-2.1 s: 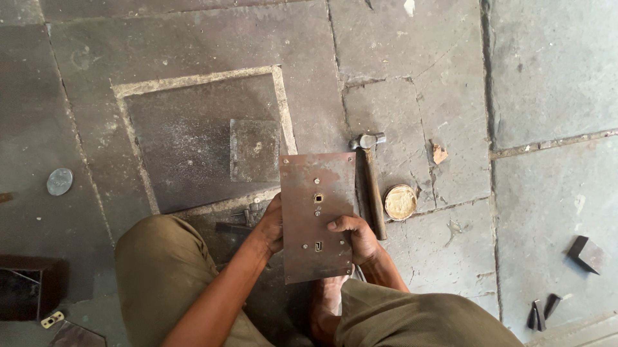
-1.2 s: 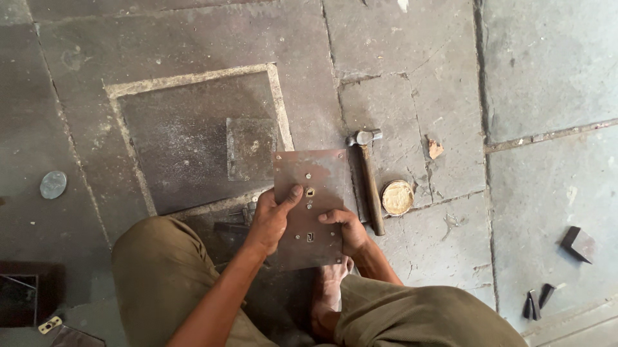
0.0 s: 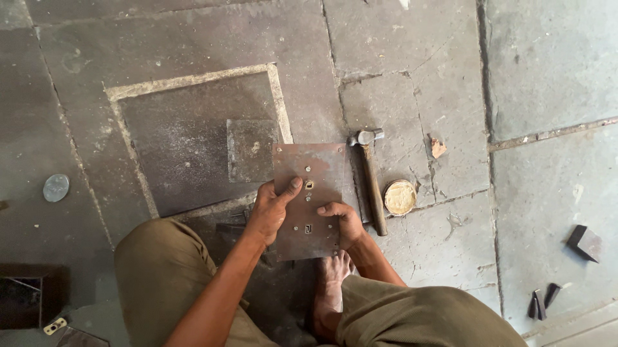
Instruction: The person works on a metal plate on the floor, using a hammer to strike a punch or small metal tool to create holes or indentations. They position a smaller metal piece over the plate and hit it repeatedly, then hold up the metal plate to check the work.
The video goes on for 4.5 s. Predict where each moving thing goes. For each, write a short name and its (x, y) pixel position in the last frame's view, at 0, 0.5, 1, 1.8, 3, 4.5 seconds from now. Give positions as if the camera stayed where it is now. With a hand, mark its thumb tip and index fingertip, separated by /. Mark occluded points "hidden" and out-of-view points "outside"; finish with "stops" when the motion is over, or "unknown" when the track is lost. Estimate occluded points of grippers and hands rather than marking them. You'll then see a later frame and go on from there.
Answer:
rectangular rusty lock plate: (309, 201) (307, 195) (304, 190) (304, 189) (306, 194) (450, 140)
left hand: (298, 182)/(306, 184) (294, 177)/(303, 179) (289, 173)/(297, 174) (288, 172)/(296, 173) (300, 178)/(300, 169) (306, 199)/(304, 199)
right hand: (323, 211)/(309, 207) (323, 207)/(317, 188) (313, 213)/(329, 181) (313, 213)/(341, 175) (318, 218)/(351, 179) (396, 181)/(397, 179)

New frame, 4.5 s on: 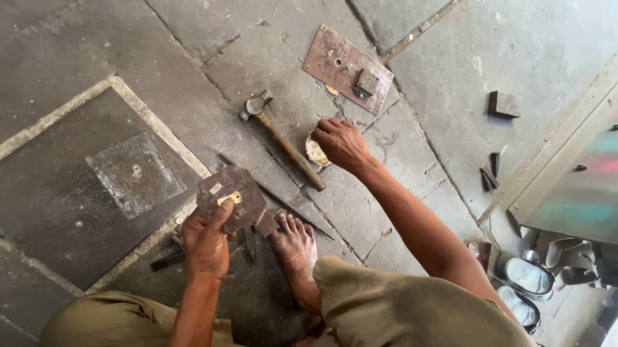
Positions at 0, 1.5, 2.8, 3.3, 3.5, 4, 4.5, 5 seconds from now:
small brass piece with holes: (229, 200) (229, 203) (225, 212) stops
thin marking stick: hidden (325, 130) (240, 209) (259, 193) (251, 201) (247, 203) (246, 205) (242, 203)
left hand: (227, 205)/(225, 205) (231, 207)/(232, 203) (240, 211)/(244, 208) (240, 211)/(242, 210) (237, 212)/(237, 207) (238, 211)/(240, 212) stops
right hand: (317, 137)/(318, 135) (327, 133)/(330, 131) (241, 212)/(226, 212) (260, 196)/(252, 193) (258, 206)/(249, 199) (250, 207)/(242, 201) (255, 205)/(239, 205) (250, 207)/(234, 206)

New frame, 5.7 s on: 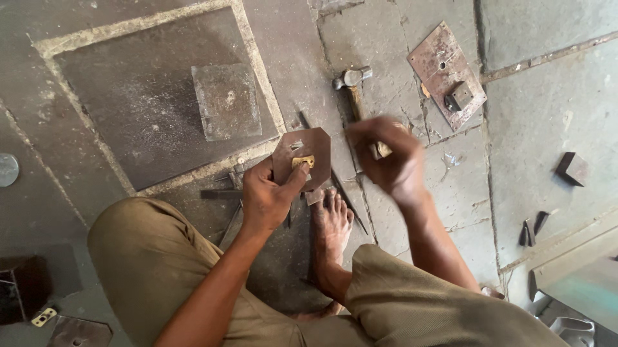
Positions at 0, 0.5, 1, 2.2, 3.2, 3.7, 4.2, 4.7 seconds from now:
octagonal metal plate with bent tab: (302, 161) (300, 149) (268, 127) (245, 112) stops
ball-peen hammer with wooden handle: (358, 110) (358, 110) (358, 110) (369, 106) (346, 126) (333, 139) (425, 99) (546, 177)
small brass piece with holes: (303, 162) (312, 168) (286, 204) stops
short flat steel chisel: hidden hidden (307, 207) (224, 77) (233, 75) (207, 85) (223, 87) (234, 87)
thin marking stick: (366, 125) (398, 103) stops
left hand: (304, 168)/(304, 169) (284, 160)/(291, 146) (242, 136)/(261, 132) (239, 89)/(236, 80) (239, 88)/(239, 82) (226, 102)/(222, 93) (236, 107)/(228, 98) (237, 108)/(229, 91)
right hand: (352, 134)/(349, 134) (338, 149)/(306, 160) (320, 139)/(310, 133) (375, 124)/(380, 121) (388, 138)/(395, 119) (343, 183)/(356, 171) (410, 160)/(433, 156) (364, 169)/(372, 161)

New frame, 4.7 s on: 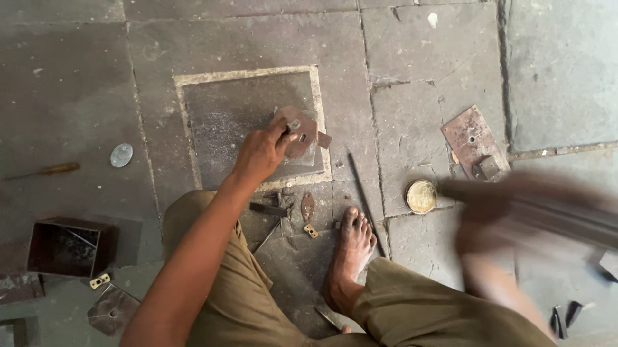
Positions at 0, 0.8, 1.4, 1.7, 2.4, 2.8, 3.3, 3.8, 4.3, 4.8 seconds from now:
octagonal metal plate with bent tab: (297, 133) (299, 131) (284, 125) (282, 125) (287, 128) (288, 132) (288, 128) (372, 169) (379, 164) (382, 160)
ball-peen hammer with wooden handle: (550, 217) (358, 205) (471, 140) (324, 130) (307, 140) (322, 139) (357, 183) (369, 189) stops
short flat steel chisel: (293, 126) (315, 215) stops
thin pointed steel punch: (267, 237) (267, 237) (267, 237) (267, 237) (267, 237) (267, 237) (267, 237) (297, 220) (331, 201) (327, 225)
left hand: (294, 134)/(290, 123) (303, 154)/(292, 115) (268, 126)/(260, 136) (267, 129)/(263, 141) (269, 130)/(266, 141) (271, 134)/(265, 141) (272, 134)/(275, 138) (297, 200)/(295, 202) (341, 206)/(335, 200) (337, 222)/(339, 216)
right hand: (385, 189)/(392, 183) (360, 230)/(363, 233) (392, 164)/(397, 157) (337, 159)/(347, 156) (329, 163)/(339, 159) (334, 167)/(345, 163) (357, 206)/(367, 211) (398, 166)/(401, 158) (410, 160)/(413, 153) (414, 158)/(417, 150)

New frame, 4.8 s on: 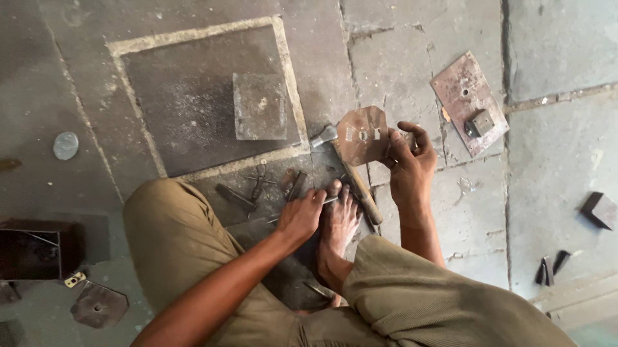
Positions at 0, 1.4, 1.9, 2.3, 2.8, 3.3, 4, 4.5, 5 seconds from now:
octagonal metal plate with bent tab: (362, 136) (273, 132) (273, 132) (273, 132) (273, 132) (273, 132) (261, 118) (266, 121) (259, 118)
ball-peen hammer with wooden handle: (350, 172) (350, 172) (359, 157) (589, 224) (598, 217) (327, 129) (336, 93) (338, 92) (390, 79)
thin pointed steel punch: (307, 208) (247, 106) (248, 110) (261, 117) (266, 122) (267, 123) (197, 86) (246, 107) (257, 112)
left hand: (317, 204)/(319, 196) (265, 115)/(262, 113) (265, 117)/(263, 112) (271, 124)/(268, 112) (274, 129)/(269, 111) (272, 127)/(270, 117) (238, 96)/(236, 95) (262, 120)/(260, 119) (266, 123)/(259, 109)
right hand: (397, 135)/(400, 125) (322, 147)/(332, 129) (365, 183)/(378, 172) (422, 180)/(427, 182) (387, 193)/(392, 189) (350, 165)/(362, 154) (308, 126)/(318, 116) (308, 123)/(317, 115) (368, 139)/(382, 125)

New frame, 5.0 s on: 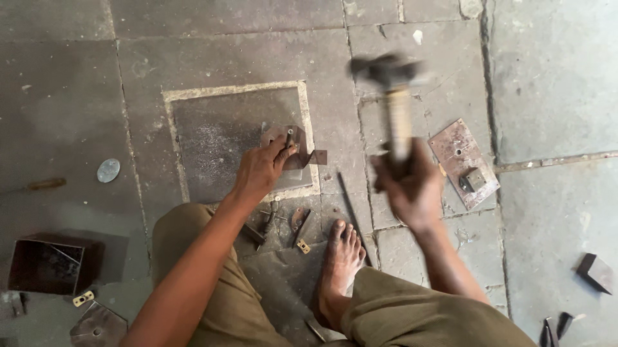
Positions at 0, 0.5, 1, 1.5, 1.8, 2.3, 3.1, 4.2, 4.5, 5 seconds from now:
octagonal metal plate with bent tab: (287, 147) (287, 147) (287, 147) (298, 151) (296, 157) (295, 146) stops
ball-peen hammer with wooden handle: (398, 114) (338, 161) (347, 171) (365, 231) (365, 231) (376, 206) (397, 160) (361, 152) stops
short flat steel chisel: (303, 226) (303, 226) (303, 226) (303, 226) (303, 226) (315, 209) (292, 135) (282, 127) (290, 124) (279, 141)
thin pointed steel punch: (289, 139) (287, 145) (292, 142) (294, 155) (287, 193) (287, 213) (287, 246) stops
left hand: (293, 151)/(288, 141) (292, 154)/(286, 138) (295, 152)/(292, 142) (303, 161)/(301, 157) (289, 208)/(281, 212) (313, 219)/(308, 217) (298, 147)/(290, 140) (293, 135)/(288, 131) (296, 134)/(289, 132) (293, 152)/(286, 152)
right hand: (381, 160)/(392, 150) (373, 197)/(381, 188) (382, 210)/(388, 203) (368, 186)/(375, 175) (312, 150)/(320, 139) (338, 171)/(328, 159) (397, 213)/(408, 213) (368, 195)/(386, 193) (552, 202)/(532, 201) (366, 193)/(387, 194)

